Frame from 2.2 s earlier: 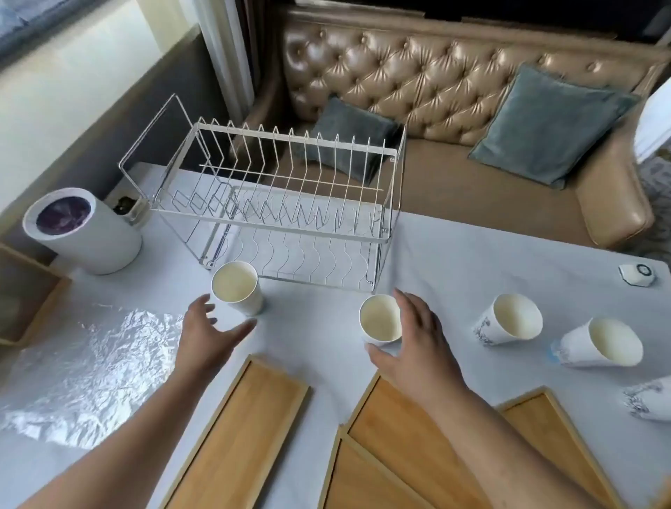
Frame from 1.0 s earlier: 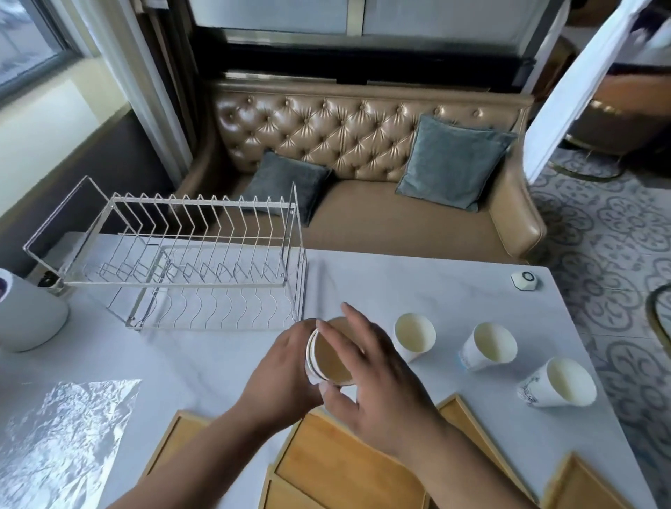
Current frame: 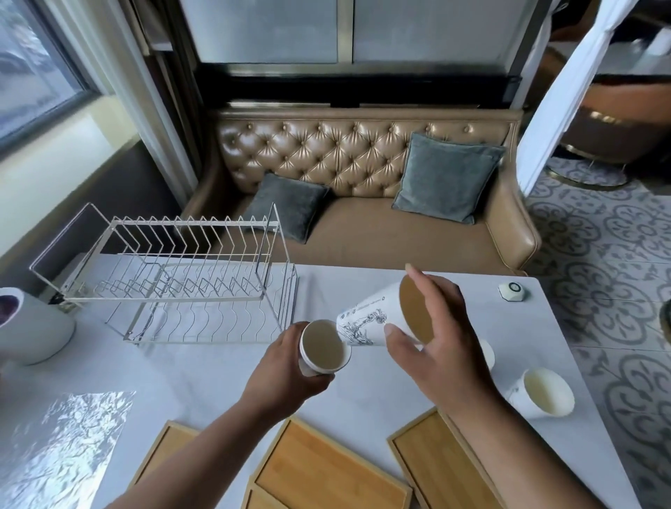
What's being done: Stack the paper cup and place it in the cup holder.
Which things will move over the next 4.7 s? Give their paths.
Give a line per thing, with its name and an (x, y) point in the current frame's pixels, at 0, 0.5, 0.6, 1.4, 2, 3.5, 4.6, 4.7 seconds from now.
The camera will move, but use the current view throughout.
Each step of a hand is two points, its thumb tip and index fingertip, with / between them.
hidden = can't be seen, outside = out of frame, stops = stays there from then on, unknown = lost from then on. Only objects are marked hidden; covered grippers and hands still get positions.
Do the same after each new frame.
white paper cup: (318, 355) (379, 347) (382, 341) (402, 338) (457, 340) (225, 312) (212, 262) (208, 261)
white paper cup: (386, 315) (400, 330) (401, 327) (417, 329) hidden hidden hidden hidden
white paper cup with blue base: (486, 356) (486, 356) (486, 356) (476, 304) (468, 324) hidden hidden hidden
white paper cup: (541, 395) (541, 395) (541, 395) (541, 395) (541, 395) (257, 287) (206, 218) (199, 218)
left hand: (331, 376)/(318, 329) (411, 365)/(399, 308) (408, 362)/(398, 306) (426, 363)/(418, 311) (499, 372)/(485, 308) (229, 321)/(217, 263) (172, 276)/(176, 260) (166, 281)/(168, 256)
right hand: (391, 326)/(410, 267) (407, 349)/(403, 296) (437, 326)/(438, 285) (509, 322)/(531, 256) (537, 361)/(559, 323) (190, 315)/(199, 233) (174, 240)/(187, 186) (172, 242)/(187, 185)

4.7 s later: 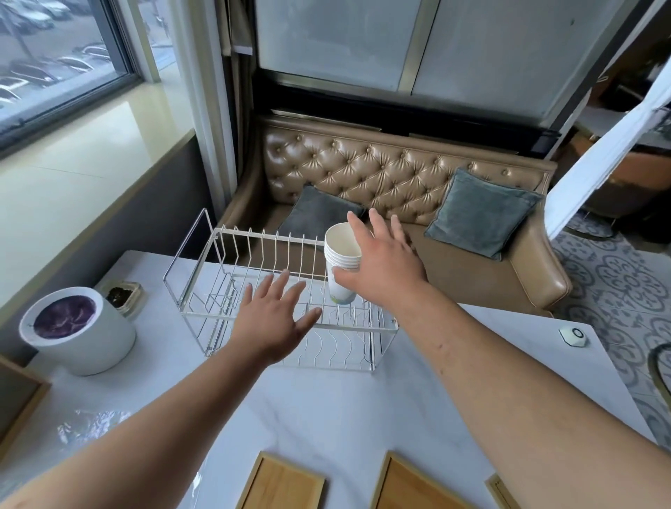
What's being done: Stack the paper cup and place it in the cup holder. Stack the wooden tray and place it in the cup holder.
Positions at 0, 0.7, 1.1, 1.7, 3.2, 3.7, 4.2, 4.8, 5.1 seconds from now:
rectangular wooden tray: (419, 488) (419, 488) outside outside outside outside stops
rectangular wooden tray: (283, 485) (283, 485) (283, 485) (283, 485) (283, 485) (283, 485) outside (308, 501) (403, 488)
left hand: (317, 307)/(301, 278) (402, 487)/(376, 437) (394, 499)/(376, 491) outside (356, 492)/(350, 490) outside outside (231, 507)/(217, 479) (323, 462)/(328, 468)
right hand: (338, 270)/(355, 212) outside/(533, 507) outside outside outside outside/(370, 460) outside/(288, 457) (379, 439)/(377, 431) (465, 470)/(466, 477)

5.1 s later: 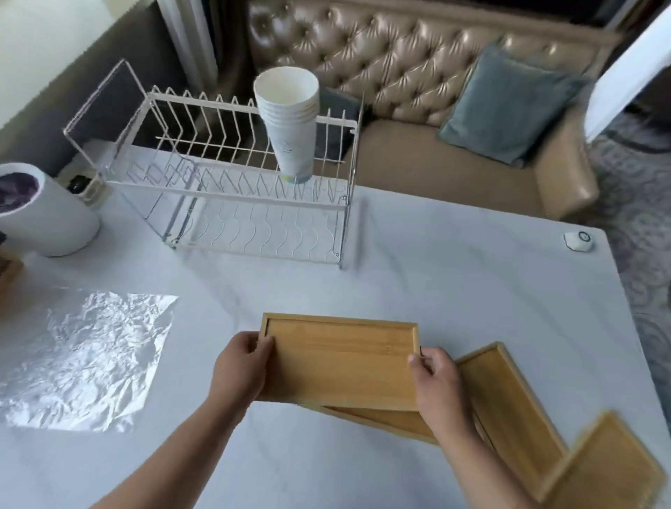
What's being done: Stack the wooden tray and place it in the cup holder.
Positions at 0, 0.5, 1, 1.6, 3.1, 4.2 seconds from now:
rectangular wooden tray: (339, 361) (380, 387) (376, 387) (378, 388) (377, 396) (377, 396)
rectangular wooden tray: (606, 467) (606, 467) (606, 467) (606, 467) outside (387, 358)
left hand: (264, 336)/(270, 341) (307, 350)/(310, 365) (307, 356)/(312, 372) (317, 355)/(301, 335) (612, 451)/(604, 422) (305, 319)/(321, 323)
right hand: (412, 353)/(411, 358) (452, 397)/(447, 401) (447, 395)/(439, 401) (451, 392)/(442, 397) outside (461, 356)/(452, 365)

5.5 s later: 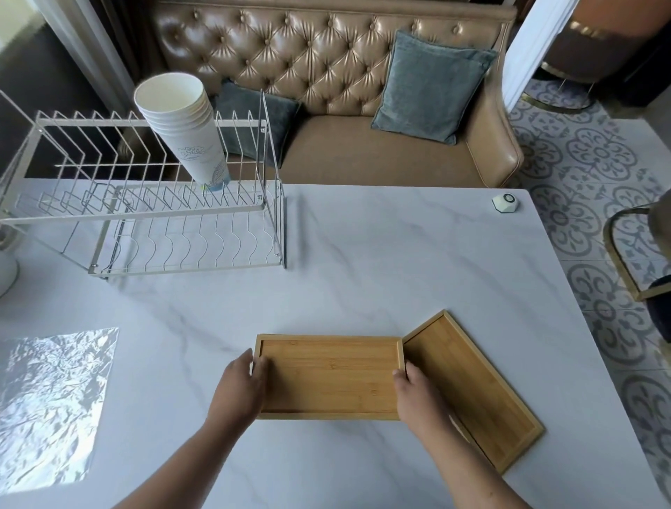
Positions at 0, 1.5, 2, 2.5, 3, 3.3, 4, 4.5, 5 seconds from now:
rectangular wooden tray: (472, 388) (472, 388) (517, 389) (452, 334) (329, 361) (324, 373) (324, 374) (327, 373) (337, 369)
left hand: (262, 354)/(270, 360) (451, 353)/(427, 314) (456, 321)/(444, 316) (379, 284)/(372, 288) (252, 344)/(249, 361) (251, 350)/(249, 364) (251, 352)/(248, 361) (277, 359)/(280, 366) (291, 358)/(290, 357)
right hand: (395, 369)/(389, 371) (510, 455)/(539, 427) (548, 437)/(573, 424) (518, 358)/(516, 352) (407, 351)/(405, 343) (404, 365)/(399, 358) (396, 373)/(395, 366) (384, 377)/(388, 391) (395, 380)/(394, 385)

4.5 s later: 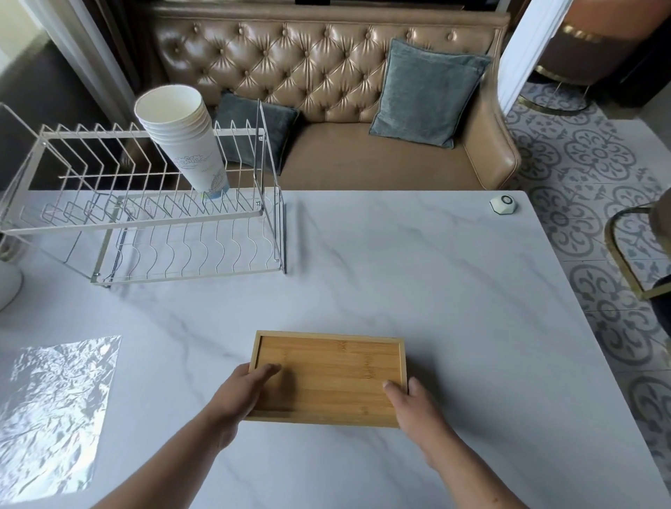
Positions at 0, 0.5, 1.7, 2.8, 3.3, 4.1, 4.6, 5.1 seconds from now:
rectangular wooden tray: (327, 378) (336, 373) (344, 361) (351, 372) (344, 367) (349, 370) (319, 348) (330, 345)
left hand: (278, 364)/(281, 371) (291, 363)/(290, 362) (279, 401)/(269, 342) (288, 402)/(282, 348) (287, 401)/(281, 348) (286, 406)/(279, 351) (279, 355)/(258, 328) (315, 347)/(310, 296)
right hand: (385, 381)/(389, 395) (396, 383)/(396, 389) (404, 397)/(406, 340) (407, 409)/(424, 337) (356, 395)/(353, 327) (319, 399)/(316, 341) (306, 354)/(337, 292) (347, 352)/(354, 299)

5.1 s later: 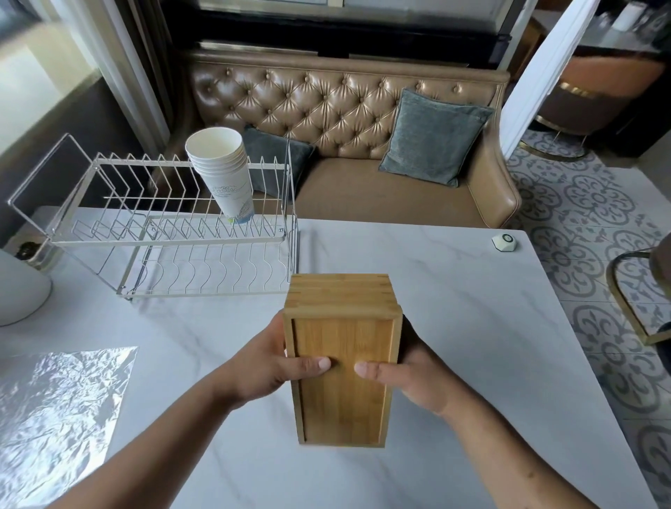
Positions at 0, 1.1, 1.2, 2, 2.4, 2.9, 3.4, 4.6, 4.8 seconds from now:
rectangular wooden tray: (342, 362) (354, 349) (354, 350) (356, 359) (380, 362) (382, 358) (339, 344) (341, 390) (342, 383)
left hand: (329, 363)/(325, 316) (334, 385)/(329, 320) (333, 385)/(328, 321) (341, 398)/(326, 316) (360, 382)/(361, 329) (362, 383)/(360, 330) (328, 380)/(330, 298) (333, 371)/(337, 367) (334, 360)/(347, 371)
right hand: (358, 370)/(365, 321) (368, 391)/(376, 334) (367, 391)/(376, 336) (366, 399)/(376, 342) (364, 392)/(377, 345) (362, 394)/(378, 336) (339, 382)/(358, 322) (373, 349)/(366, 343) (372, 333)/(364, 337)

